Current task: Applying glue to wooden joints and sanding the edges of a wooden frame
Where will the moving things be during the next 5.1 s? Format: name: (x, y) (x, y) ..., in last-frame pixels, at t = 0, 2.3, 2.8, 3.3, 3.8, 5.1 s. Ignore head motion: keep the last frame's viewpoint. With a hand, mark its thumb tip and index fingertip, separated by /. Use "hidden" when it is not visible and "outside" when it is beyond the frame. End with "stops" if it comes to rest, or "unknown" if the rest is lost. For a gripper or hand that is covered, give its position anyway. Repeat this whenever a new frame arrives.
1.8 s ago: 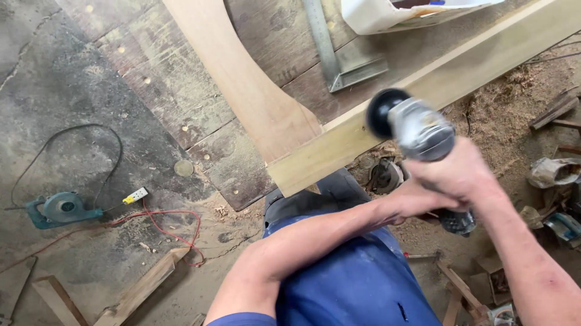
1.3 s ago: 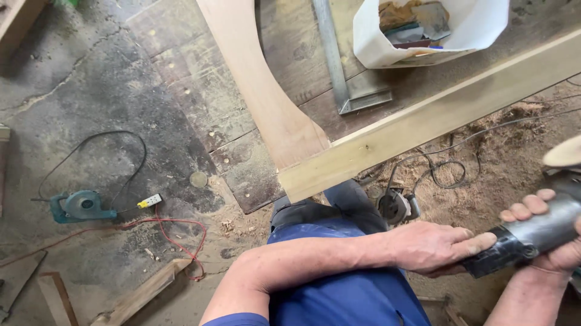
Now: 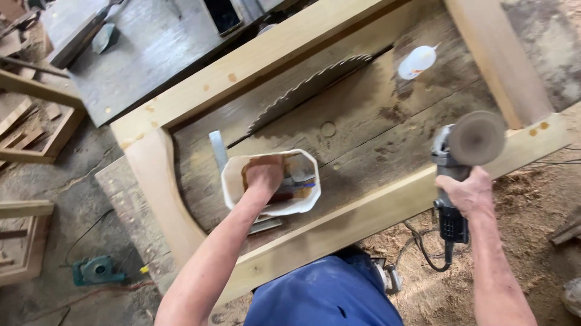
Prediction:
white plastic glue bottle: (418, 62) hidden (305, 270) (301, 261) stops
left hand: (273, 166)/(274, 172) (232, 311)/(203, 283) (236, 311)/(206, 282) (243, 312)/(212, 288) (258, 317)/(251, 291) (245, 321)/(217, 287)

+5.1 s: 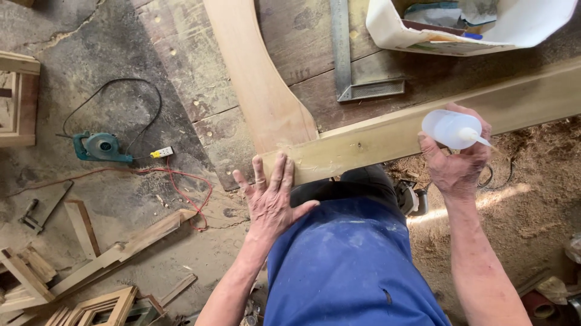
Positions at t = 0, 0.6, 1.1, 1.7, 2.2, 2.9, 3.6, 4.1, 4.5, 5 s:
white plastic glue bottle: (452, 129) (452, 128) (449, 128) (450, 129) (450, 130) (446, 132) (435, 134) (444, 135) (448, 131) (355, 188)
left hand: (323, 202)/(293, 158) (334, 201)/(314, 159) (347, 208)/(345, 165) (346, 207)/(353, 169) (344, 193)/(335, 146) (374, 185)/(373, 141) outside outside (364, 150)/(367, 152) (352, 204)/(346, 168)
right hand: (420, 132)/(453, 111) (419, 132)/(454, 108) (416, 132)/(453, 109) (417, 132)/(453, 108) (416, 135)/(452, 109) (416, 136)/(458, 108) (412, 149)/(448, 112) (418, 142)/(457, 110) (423, 135)/(458, 107) (337, 208)/(349, 187)

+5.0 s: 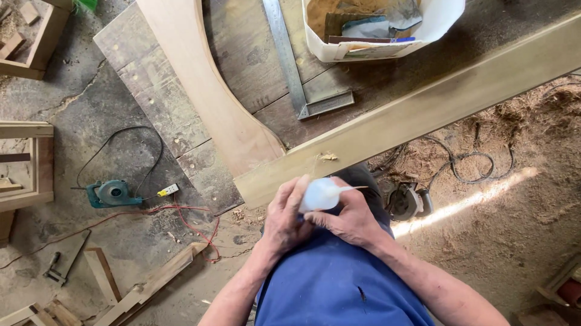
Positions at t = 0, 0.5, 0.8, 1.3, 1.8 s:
white plastic glue bottle: (320, 196) (286, 205) (284, 206) (275, 218) (276, 217)
left hand: (320, 211)/(305, 178) (294, 215)/(279, 187) (293, 215)/(278, 188) (283, 227)/(268, 200) (280, 227)/(266, 200)
right hand: (307, 216)/(315, 195) (330, 198)/(330, 181) (338, 195)/(339, 179) (347, 186)/(353, 179) (333, 194)/(344, 183)

